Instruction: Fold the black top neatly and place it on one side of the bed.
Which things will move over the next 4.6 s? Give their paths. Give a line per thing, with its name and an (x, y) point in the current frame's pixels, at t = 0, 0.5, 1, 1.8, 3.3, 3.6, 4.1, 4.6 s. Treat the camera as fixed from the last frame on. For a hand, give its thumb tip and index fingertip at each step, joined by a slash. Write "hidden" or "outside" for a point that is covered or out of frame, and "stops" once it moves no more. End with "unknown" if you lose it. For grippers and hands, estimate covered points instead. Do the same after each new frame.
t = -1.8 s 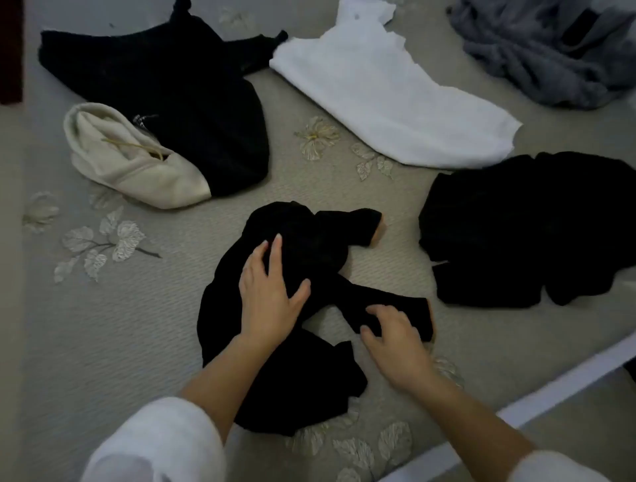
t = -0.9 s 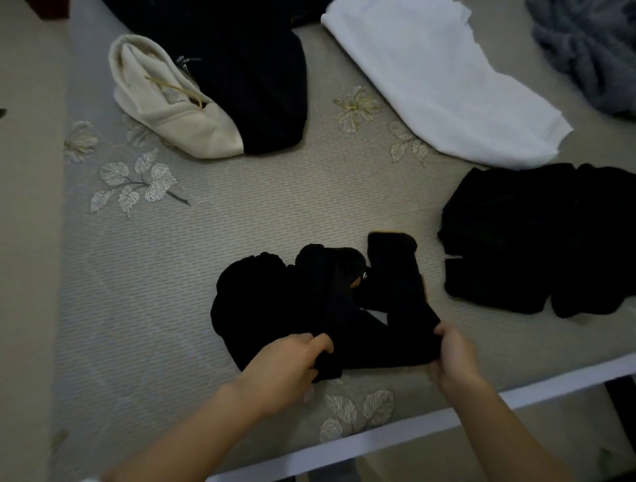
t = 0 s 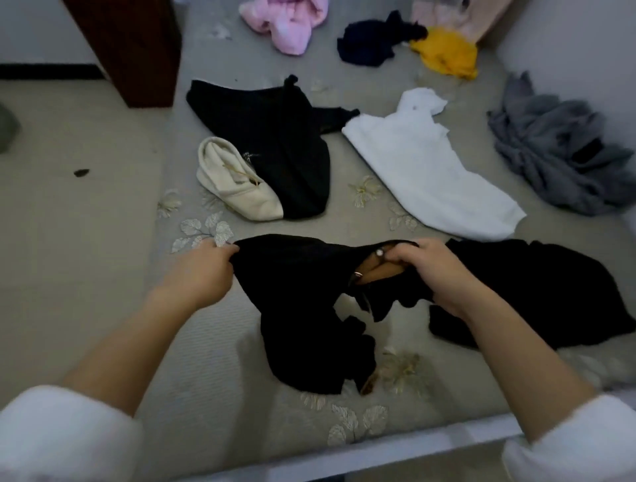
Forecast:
black top with tan trim: (313, 298) (397, 314) (400, 274) (320, 308) (292, 322) (295, 326) (297, 321) (290, 304)
left hand: (230, 259)/(241, 248) (403, 375)/(390, 308) (277, 246)/(265, 246) (199, 237)/(251, 159) (207, 407)/(228, 387) (209, 433)/(224, 427) (257, 266)/(258, 255) (259, 240)/(255, 235)
right hand: (383, 256)/(383, 269) (424, 120)/(421, 163) outside (495, 305)/(484, 238) (394, 394)/(365, 382) (392, 425)/(370, 409) (356, 273)/(355, 263) (347, 247)/(349, 245)

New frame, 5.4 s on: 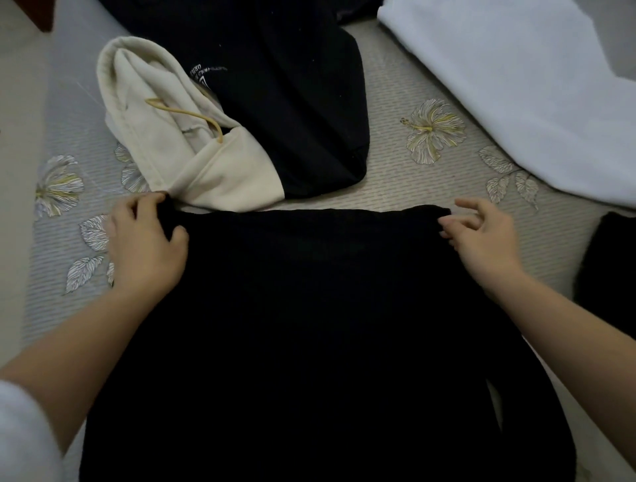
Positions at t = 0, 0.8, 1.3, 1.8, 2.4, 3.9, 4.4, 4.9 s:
black top with tan trim: (313, 363) (315, 418) (336, 445) (347, 443) (398, 458) (476, 456) (485, 456) outside
left hand: (177, 228)/(159, 196) (418, 422)/(392, 361) outside outside outside outside outside outside
right hand: (445, 222)/(451, 203) outside outside outside outside outside outside outside

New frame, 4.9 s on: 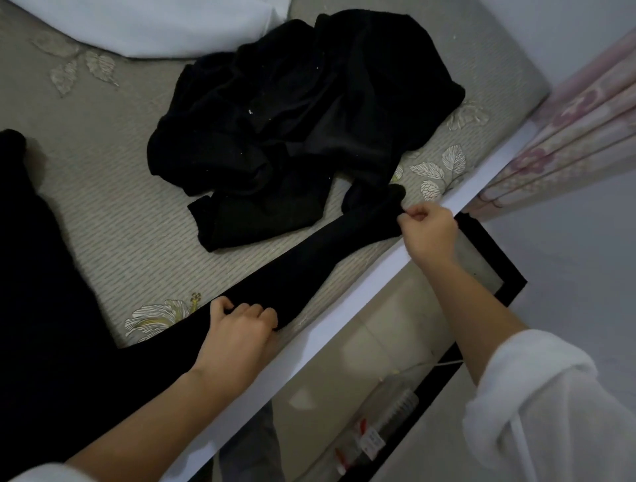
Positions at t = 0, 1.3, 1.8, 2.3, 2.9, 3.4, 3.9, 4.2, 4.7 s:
black top with tan trim: (60, 338) outside outside outside outside outside outside outside outside
left hand: (267, 336)/(271, 338) (151, 460)/(108, 377) outside/(88, 432) outside outside outside outside outside outside
right hand: (403, 216)/(404, 214) outside outside (73, 437)/(64, 436) outside outside outside outside outside

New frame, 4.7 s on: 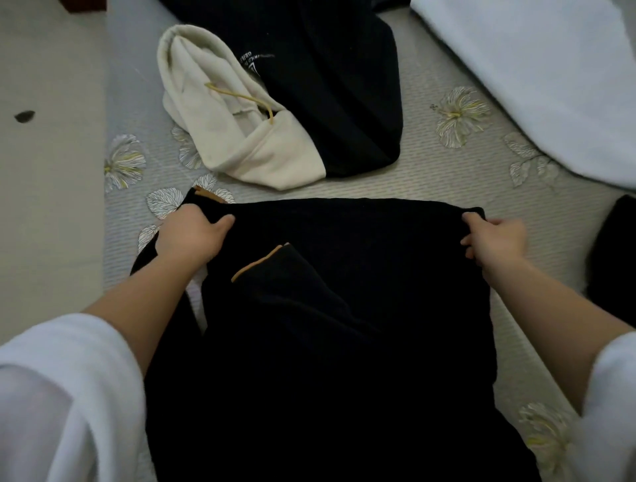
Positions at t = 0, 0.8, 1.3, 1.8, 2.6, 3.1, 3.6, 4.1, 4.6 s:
black top with tan trim: (338, 353) (331, 347) (303, 369) (297, 387) (344, 374) (354, 397) (358, 384) (352, 391) (350, 387)
left hand: (226, 214)/(204, 231) (121, 245)/(107, 241) (68, 292)/(70, 289) outside (224, 471)/(218, 418) outside outside outside outside
right hand: (467, 217)/(467, 231) (279, 300)/(283, 255) (250, 332)/(249, 285) (250, 334)/(247, 286) (365, 273)/(380, 278) (385, 292)/(387, 280) (425, 300)/(435, 280) outside/(419, 420) outside

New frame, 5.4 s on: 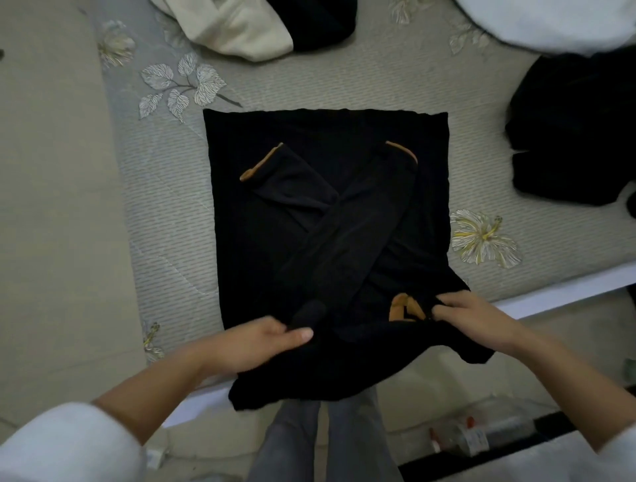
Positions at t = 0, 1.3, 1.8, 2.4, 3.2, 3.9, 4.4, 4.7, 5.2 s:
black top with tan trim: (336, 253) (335, 185) (337, 182) (341, 181) (344, 205) (337, 201) (340, 203) (340, 204) (330, 192)
left hand: (316, 334)/(282, 360) (309, 159)/(304, 130) (325, 209)/(308, 179) (226, 249)/(220, 255) (282, 176)/(259, 153) (254, 127)/(238, 123) (334, 202)/(316, 168) (357, 232)/(345, 200) (340, 208)/(337, 196)
right hand: (429, 313)/(449, 320) (372, 144)/(379, 109) (423, 214)/(429, 187) (438, 231)/(437, 235) (455, 199)/(478, 183) (390, 121)/(392, 116) (434, 198)/(444, 169) (442, 206)/(467, 213) (412, 170)/(408, 171)

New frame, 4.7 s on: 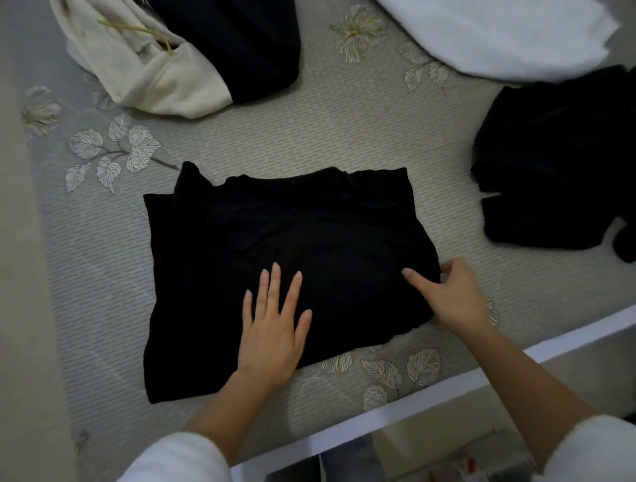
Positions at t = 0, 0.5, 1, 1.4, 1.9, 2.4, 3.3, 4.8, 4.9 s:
black top with tan trim: (290, 273) (267, 274) (206, 293) (206, 299) (195, 298) (207, 300) (232, 391) outside outside
left hand: (307, 309)/(293, 271) (283, 289)/(282, 269) (127, 332)/(165, 310) (197, 353)/(167, 329) (164, 360)/(147, 336) (166, 365)/(155, 352) (140, 405)/(139, 372) outside outside
right hand: (405, 268)/(436, 269) (353, 252)/(351, 251) (145, 345)/(162, 268) (218, 277)/(219, 256) (162, 237)/(145, 215) (188, 235)/(209, 197) (302, 360)/(316, 335) outside outside

